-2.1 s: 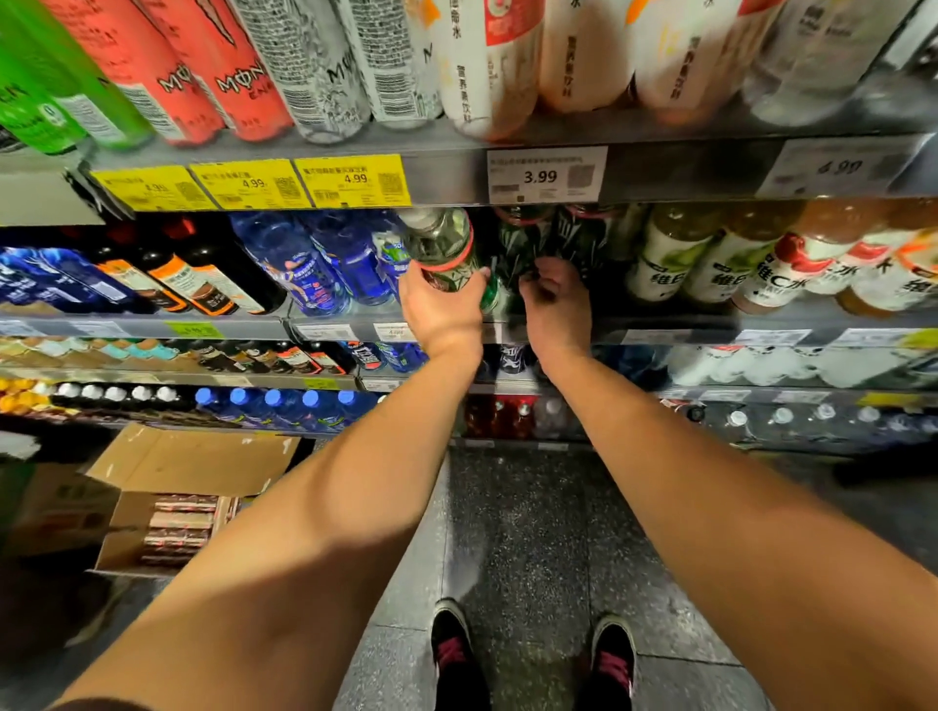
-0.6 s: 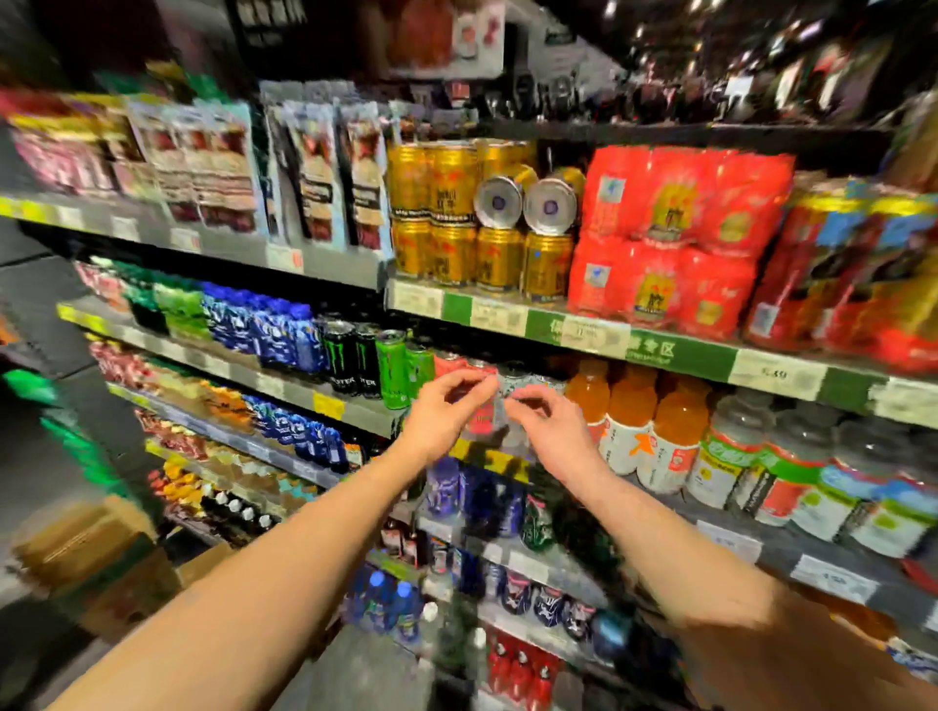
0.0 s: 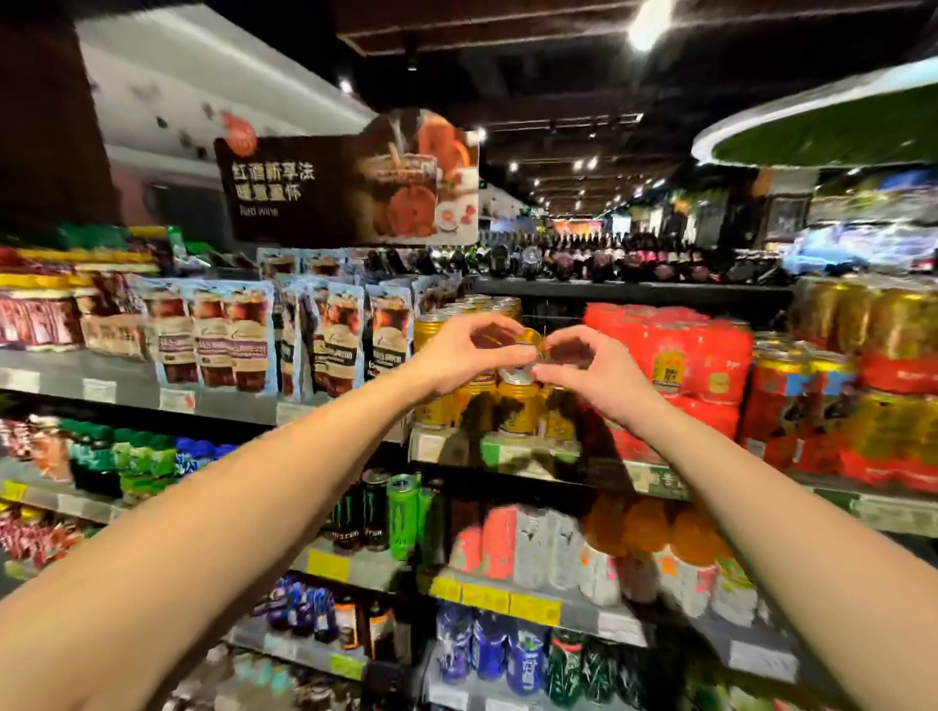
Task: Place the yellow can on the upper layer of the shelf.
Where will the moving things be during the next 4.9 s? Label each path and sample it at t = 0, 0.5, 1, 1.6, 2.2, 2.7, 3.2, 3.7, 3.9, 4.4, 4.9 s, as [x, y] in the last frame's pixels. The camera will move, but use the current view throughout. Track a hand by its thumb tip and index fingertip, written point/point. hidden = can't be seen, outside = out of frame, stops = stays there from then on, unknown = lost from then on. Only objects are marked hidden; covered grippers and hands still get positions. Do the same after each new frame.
gold Red Bull can: [516, 367] [516, 367] [522, 363] [523, 352] stops
gold Red Bull can: [558, 372] [558, 372] [568, 367] [569, 355] stops
left hand: [529, 355]/[526, 339] [545, 318]/[546, 297] [549, 336]/[535, 338] [540, 341]/[527, 340] [530, 341]/[540, 324] [531, 353]/[543, 313] [526, 346]/[536, 323] [522, 349]/[529, 324] [477, 359]/[493, 324] [483, 356]/[496, 313] [498, 358]/[501, 301]
right hand: [534, 376]/[544, 350] [560, 334]/[562, 308] [558, 338]/[573, 338] [560, 345]/[569, 323] [568, 351]/[557, 331] [569, 356]/[557, 322] [565, 359]/[552, 325] [565, 356]/[556, 331] [564, 361]/[556, 331] [566, 359]/[555, 332] [514, 344]/[525, 290]

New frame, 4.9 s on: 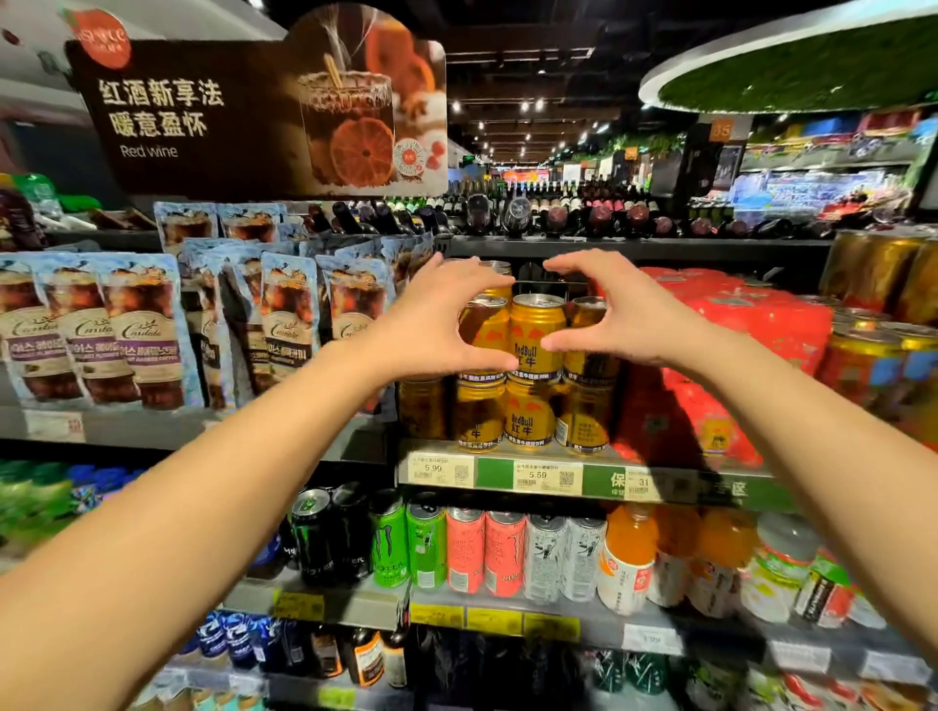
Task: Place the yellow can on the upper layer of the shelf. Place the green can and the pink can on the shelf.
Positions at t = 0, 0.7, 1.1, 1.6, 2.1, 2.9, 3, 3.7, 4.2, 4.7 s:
pink Monster can: [466, 548] [466, 548] [466, 548] [466, 548] [466, 548] hidden hidden hidden hidden [441, 547]
pink Monster can: [506, 553] [506, 553] [506, 553] [506, 553] [506, 553] [506, 553] [506, 553] [506, 553] [506, 553] [486, 548]
left hand: [519, 363]/[511, 278] [364, 575]/[343, 496] [362, 586]/[339, 535] [334, 536]/[326, 497] [360, 527]/[350, 480] [363, 548]/[353, 495] [378, 549]/[371, 504] [388, 536]/[392, 509] [388, 537]/[395, 506] [435, 547]/[435, 513]
right hand: [543, 344]/[543, 262] [398, 570]/[412, 497] [385, 592]/[407, 537] [364, 538]/[393, 494] [361, 528]/[404, 482] [379, 542]/[421, 492] [394, 544]/[430, 500] [402, 538]/[429, 507] [411, 536]/[431, 502] [458, 559]/[465, 518]

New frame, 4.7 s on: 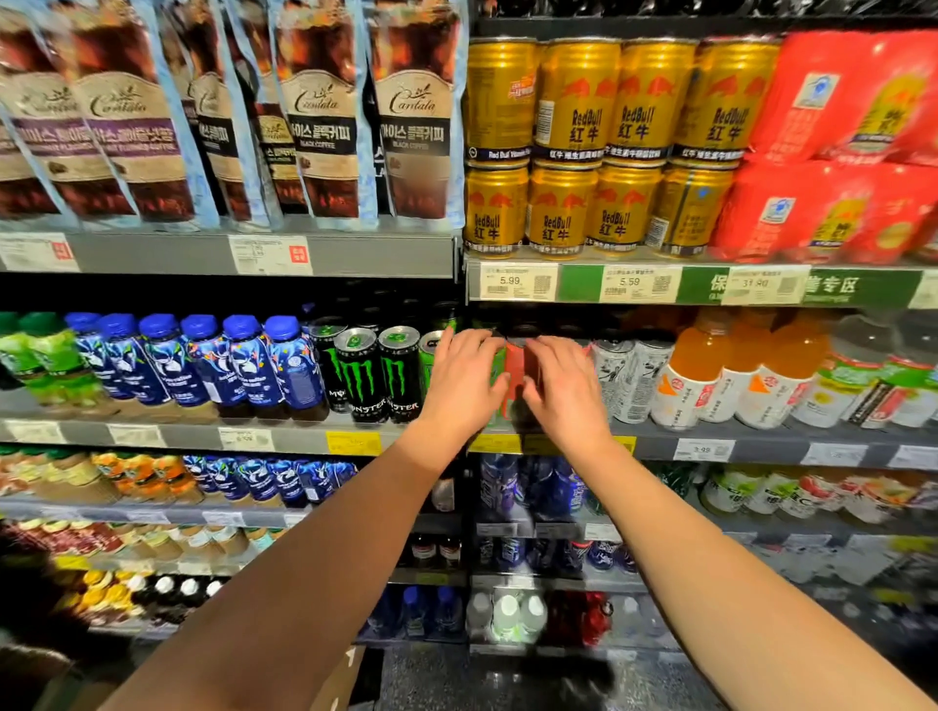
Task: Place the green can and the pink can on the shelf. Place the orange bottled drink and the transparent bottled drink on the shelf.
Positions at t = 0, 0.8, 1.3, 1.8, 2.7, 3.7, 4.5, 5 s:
pink Monster can: [511, 374] [531, 378] [532, 379] [524, 374] stops
left hand: [505, 374]/[500, 342] [533, 354]/[531, 355] [539, 347]/[539, 343] [610, 366]/[611, 332] [631, 359]/[611, 354] [726, 395]/[695, 359] [735, 368]/[693, 343] [738, 370]/[693, 341]
right hand: [529, 384]/[533, 345] [560, 374]/[578, 352] [562, 362]/[569, 333] [651, 374]/[664, 343] [641, 364]/[650, 333] [743, 373]/[776, 348] [735, 367]/[774, 350] [750, 361]/[772, 342]

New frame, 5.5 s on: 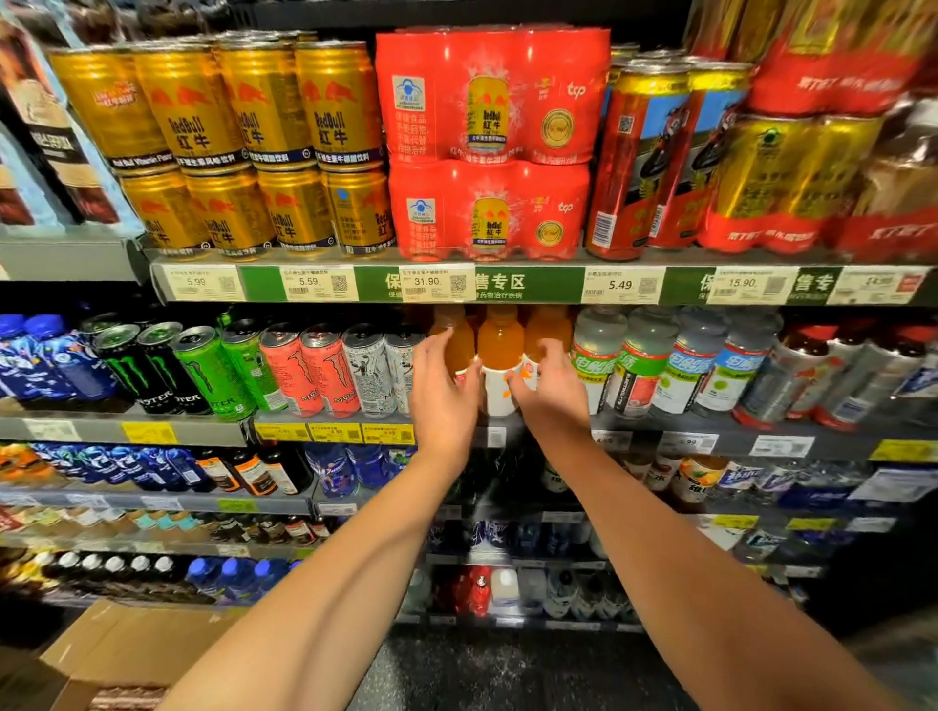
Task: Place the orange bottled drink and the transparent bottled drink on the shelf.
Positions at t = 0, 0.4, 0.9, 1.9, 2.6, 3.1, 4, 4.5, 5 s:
left hand: [477, 363]/[453, 333] [588, 397]/[574, 370] [601, 388]/[586, 367] [753, 408]/[735, 400] [813, 400]/[770, 385] [817, 399]/[764, 386] [812, 397]/[775, 389] [832, 404]/[811, 399] outside/[905, 387]
right hand: [512, 372]/[539, 344] [631, 393]/[650, 387] [638, 379]/[654, 394] [805, 400]/[824, 391] [825, 375]/[859, 339] [833, 384]/[876, 354] [880, 394]/[914, 386] [890, 413]/[908, 407] outside

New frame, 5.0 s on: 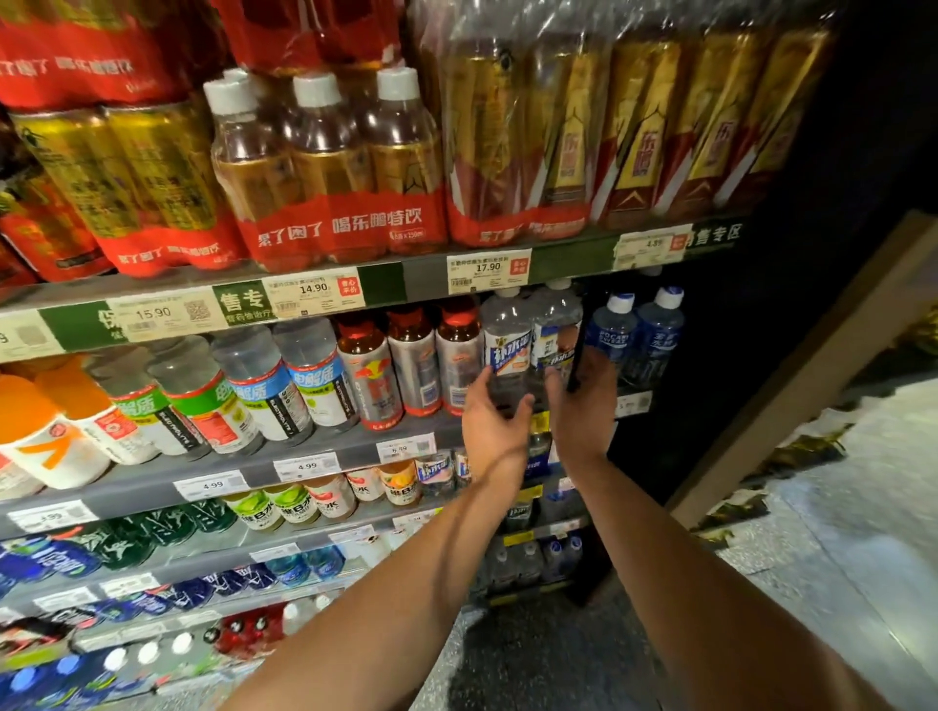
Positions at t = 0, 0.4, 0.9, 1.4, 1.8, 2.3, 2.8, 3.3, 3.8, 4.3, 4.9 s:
clear bottle with blue and white label: [554, 339] [555, 336] [559, 331] [558, 333] [572, 337] stops
left hand: [527, 393]/[486, 367] [524, 381]/[488, 365] [536, 368]/[490, 353] [530, 359]/[492, 349] [542, 353]/[484, 345] [550, 365]/[500, 354] [551, 371]/[506, 355] [629, 370]/[601, 346] [629, 355]/[586, 332] [634, 356]/[598, 339] [603, 376]/[587, 365]
right hand: [551, 366]/[582, 352] [540, 364]/[572, 334] [557, 363]/[585, 332] [535, 366]/[583, 330] [548, 371]/[598, 340] [555, 372]/[600, 337] [559, 383]/[592, 343] [644, 376]/[687, 351] [637, 362]/[673, 343] [639, 366]/[669, 343] [641, 378]/[679, 353]

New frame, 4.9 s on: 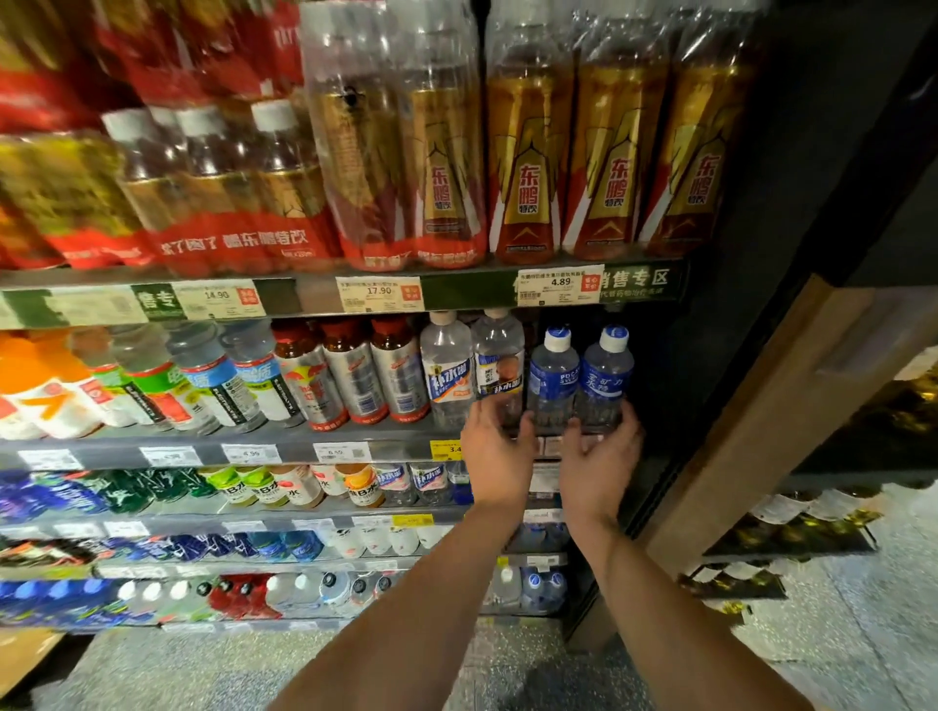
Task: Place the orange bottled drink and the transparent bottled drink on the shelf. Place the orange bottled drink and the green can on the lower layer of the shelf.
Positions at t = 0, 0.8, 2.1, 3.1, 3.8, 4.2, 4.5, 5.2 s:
left hand: [526, 415]/[513, 401] [353, 381]/[310, 340] [364, 390]/[322, 357] [316, 365]/[284, 351] [306, 373]/[280, 348] [317, 417]/[299, 401] [271, 463]/[267, 455] [318, 536]/[310, 533]
right hand: [570, 423]/[618, 402] [370, 374]/[404, 343] [365, 392]/[418, 357] [332, 387]/[372, 343] [337, 384]/[372, 342] [334, 422]/[367, 391] [356, 472]/[373, 454] [371, 535]/[379, 538]

